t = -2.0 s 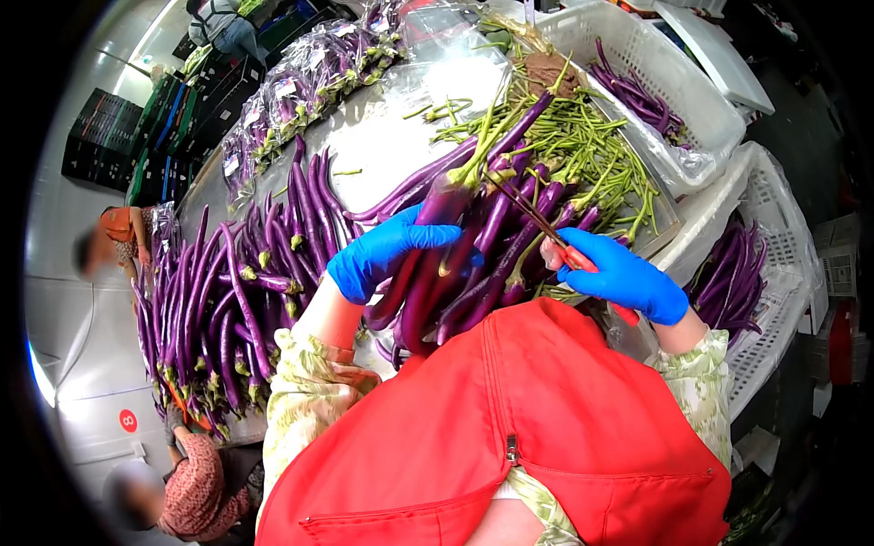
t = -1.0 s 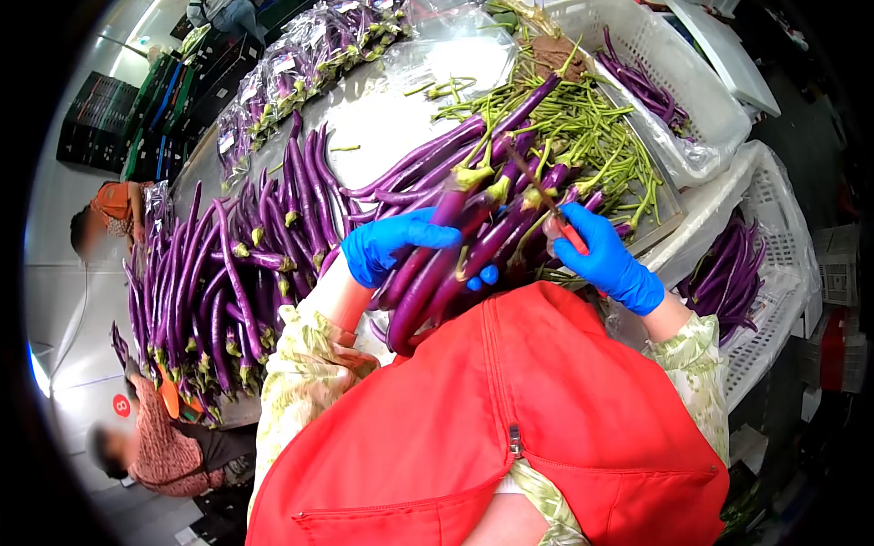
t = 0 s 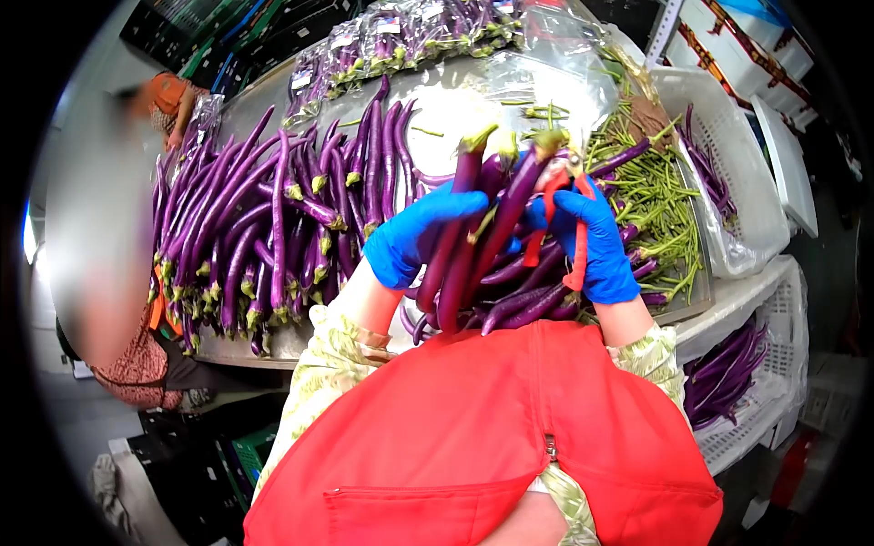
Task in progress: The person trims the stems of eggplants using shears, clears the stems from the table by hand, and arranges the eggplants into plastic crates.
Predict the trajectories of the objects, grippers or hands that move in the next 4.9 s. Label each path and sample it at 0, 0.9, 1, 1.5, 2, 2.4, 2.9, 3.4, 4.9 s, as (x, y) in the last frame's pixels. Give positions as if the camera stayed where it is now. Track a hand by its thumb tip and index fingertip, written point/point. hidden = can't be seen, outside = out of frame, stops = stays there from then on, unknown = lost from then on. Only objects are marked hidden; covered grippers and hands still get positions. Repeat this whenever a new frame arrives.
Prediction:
red-handled shears: (571, 184) (555, 202) (537, 210) (475, 207) (484, 218) (512, 276) (548, 222) (589, 236) (677, 263)
bunch of purple eggplants: (475, 225) (460, 227) (475, 232) (412, 217) (438, 189) (339, 192) (174, 232) (186, 216) hidden
left hand: (481, 192)/(518, 184) (459, 175)/(478, 150) (488, 201)/(506, 176) (400, 172)/(401, 138) (451, 203)/(437, 144) (405, 238)/(427, 177) (177, 253)/(194, 217) (192, 203)/(183, 176) (513, 159)/(510, 140)
right hand: (557, 194)/(547, 177) (527, 219)/(536, 195) (512, 230)/(521, 193) (461, 236)/(453, 192) (474, 215)/(467, 197) (508, 232)/(500, 180) (537, 239)/(537, 205) (581, 252)/(578, 216) (672, 272)/(664, 252)

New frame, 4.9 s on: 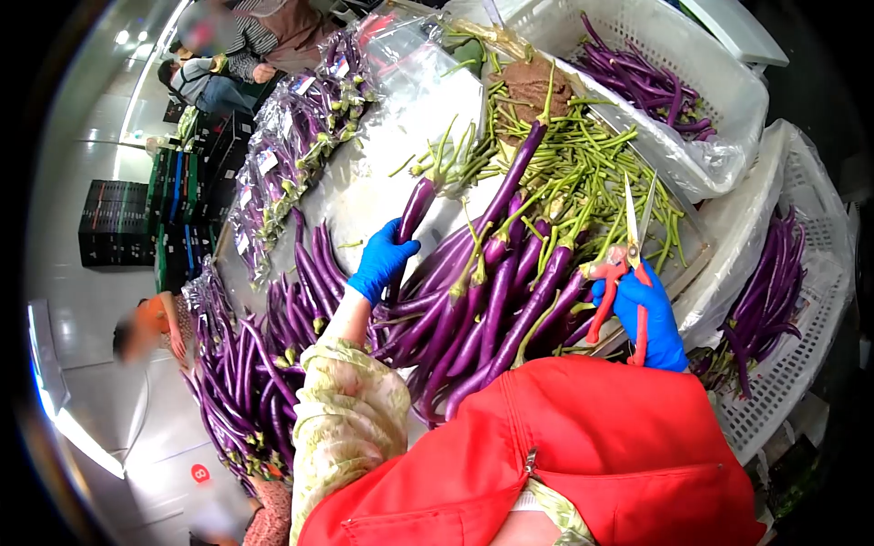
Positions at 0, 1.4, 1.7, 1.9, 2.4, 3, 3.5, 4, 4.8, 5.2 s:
red-handled shears: (631, 262) (632, 305) (614, 286) (561, 303) (546, 311) (554, 320) (573, 333) (551, 327) (605, 293) (612, 311)
pair of purple eggplants: (407, 229) (491, 140) (412, 222) (408, 325) (430, 353) (421, 363) (250, 375) (213, 444) hidden hidden
bunch of long purple eggplants: hidden hidden hidden hidden hidden hidden hidden hidden (433, 355) (444, 339)
left hand: (415, 243)/(407, 220) (477, 165)/(477, 127) (400, 261)/(397, 198) (405, 356)/(396, 306) (426, 378)/(414, 334) (418, 395)/(405, 344) (277, 394)/(247, 365) (180, 451)/(179, 436) (244, 336)/(243, 322) (454, 339)/(430, 298)
right hand: (624, 283)/(611, 254) (605, 351)/(606, 299) (601, 325)/(611, 274) (554, 342)/(556, 290) (546, 340)/(541, 309) (550, 351)/(547, 306) (553, 344)/(546, 307) (532, 343)/(532, 304) (581, 324)/(587, 289) (589, 340)/(596, 317)

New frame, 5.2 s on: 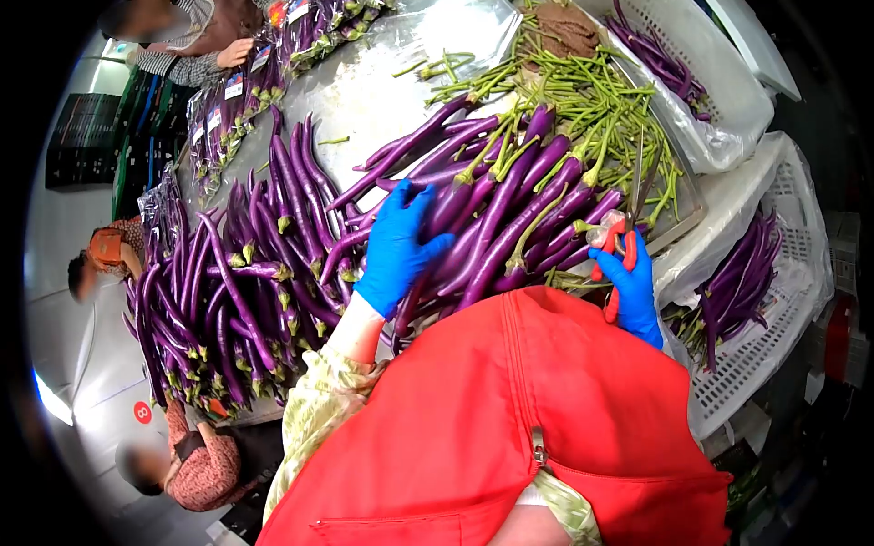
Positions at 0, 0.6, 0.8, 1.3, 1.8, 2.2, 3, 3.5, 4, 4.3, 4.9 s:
red-handled shears: (625, 229) (635, 218) (621, 201) (610, 179) outside outside (610, 36) (677, 120) (646, 211) (646, 224) (637, 239)
bunch of long purple eggplants: (440, 235) (407, 215) (508, 214) (524, 225) (287, 248) (355, 220) (544, 213) (423, 210) (451, 294) (485, 303) (495, 294)
left hand: (450, 238)/(430, 188) (434, 194)/(432, 176) (536, 208)/(527, 179) (549, 222)/(556, 185) (302, 173)/(340, 50) (344, 201)/(408, 60) (531, 189)/(565, 109) (446, 150)/(499, 92) (442, 274)/(506, 225) (479, 297)/(534, 236) (495, 289)/(539, 247)
right hand: (600, 254)/(606, 234) (613, 238)/(610, 215) (599, 217)/(596, 203) (593, 200)/(579, 163) outside (524, 32)/outside (571, 76)/outside (663, 172)/(660, 100) (641, 239)/(639, 187) (649, 251)/(638, 208) (646, 263)/(634, 231)

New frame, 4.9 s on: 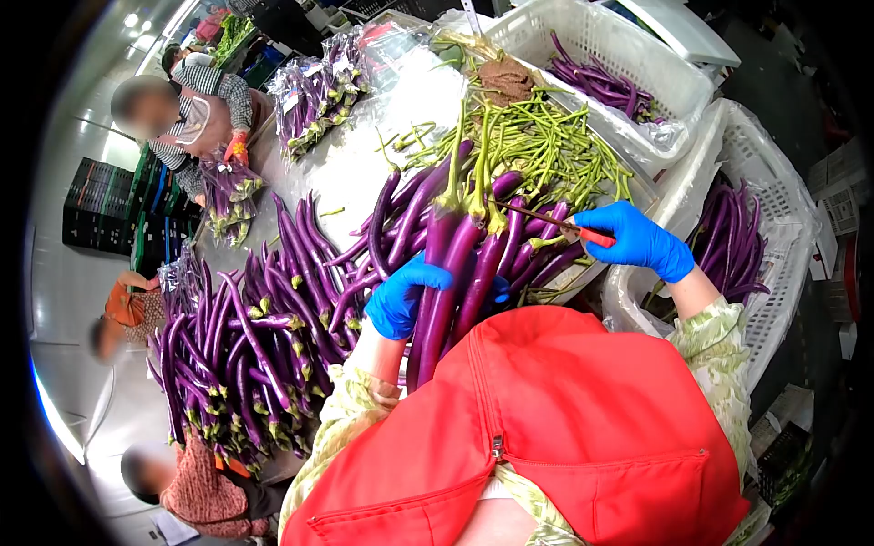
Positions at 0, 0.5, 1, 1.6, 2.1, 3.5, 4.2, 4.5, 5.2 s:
red-handled shears: (576, 229) (582, 234) (570, 252) (561, 232) (525, 220) (514, 208) (572, 242) (565, 236) (565, 227)
bunch of long purple eggplants: (448, 287) (442, 281) (461, 301) (437, 306) (249, 327) (183, 379) (184, 350) hidden hidden
left hand: (444, 280)/(484, 251) (462, 278)/(473, 228) (479, 315)/(507, 267) (452, 313)/(475, 275) (237, 325)/(247, 287) (177, 363)/(177, 371) (195, 332)/(171, 323) (200, 335)/(184, 332) (252, 248)/(249, 241)
right hand: (591, 248)/(573, 223) (592, 263)/(577, 225) (579, 275)/(557, 235) (570, 251)/(563, 234) (524, 252)/(512, 214) (512, 236)/(499, 208) (563, 265)/(565, 226) (558, 264)/(555, 230) (553, 256)/(554, 226)

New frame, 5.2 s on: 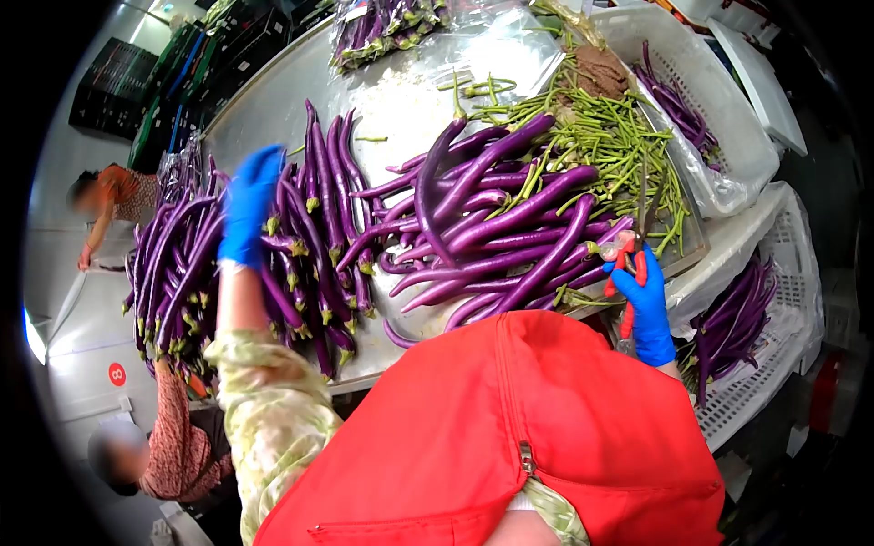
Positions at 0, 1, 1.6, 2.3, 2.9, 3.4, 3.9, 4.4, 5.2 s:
red-handled shears: (635, 248) (633, 237) (603, 232) (624, 262) (576, 262) (590, 253) (574, 243) (578, 241) (621, 244)
pair of curved purple eggplants: (448, 180) (472, 141) (468, 224) (447, 229) (452, 260) (445, 267) (255, 239) (137, 273) (160, 267)
left hand: (280, 159)/(277, 149) (498, 144)/(494, 126) (494, 252)/(495, 212) (441, 264)/(452, 217) (451, 298)/(470, 253) (451, 296)/(479, 238) (259, 227)/(254, 199) (153, 244)/(139, 233) (408, 145)/(414, 131)
right hand: (615, 272)/(622, 242) (617, 261)/(632, 226) (588, 256)/(601, 213) (613, 292)/(609, 262) (573, 309)/(554, 251) (581, 286)/(576, 248) (571, 264)/(571, 236) (570, 267)/(565, 234) (603, 264)/(603, 241)

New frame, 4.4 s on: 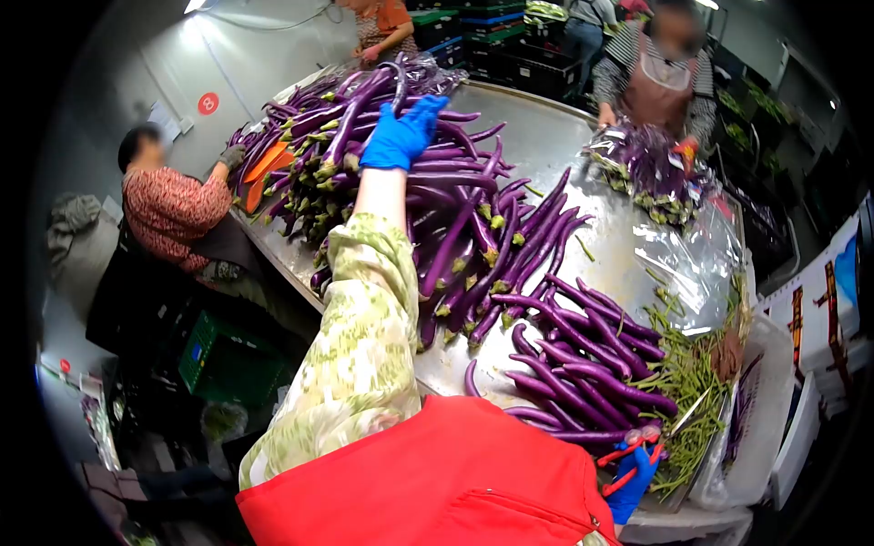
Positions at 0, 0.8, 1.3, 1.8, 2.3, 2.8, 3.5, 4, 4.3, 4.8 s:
red-handled shears: (653, 440) (660, 461) (660, 461) (710, 422) (686, 382) (725, 388) (703, 420) (695, 424) (692, 431) (674, 424)
pair of curved purple eggplants: (382, 102) (387, 122) (387, 122) (387, 122) (387, 122) hidden hidden hidden hidden hidden
bunch of slender purple eggplants: (601, 311) (601, 311) (608, 326) (612, 303) (618, 340) (625, 348) (637, 312) (630, 316) (629, 324) (616, 343)
left hand: (423, 110)/(424, 89) (632, 297)/(635, 291) (636, 350)/(629, 340) (653, 336)/(657, 319) (657, 379)/(682, 352) (650, 383)/(669, 373) (687, 364)/(701, 350) (676, 367)/(679, 360) (675, 375)/(676, 367) (663, 378)/(672, 362)
right hand: (637, 449)/(649, 430) (643, 464)/(651, 452) (642, 465)/(651, 452) (693, 417)/(705, 408) (671, 379)/(678, 369) (712, 387)/(718, 372) (691, 432)/(713, 415) (686, 435)/(704, 421) (685, 440)/(698, 429) (661, 439)/(681, 416)

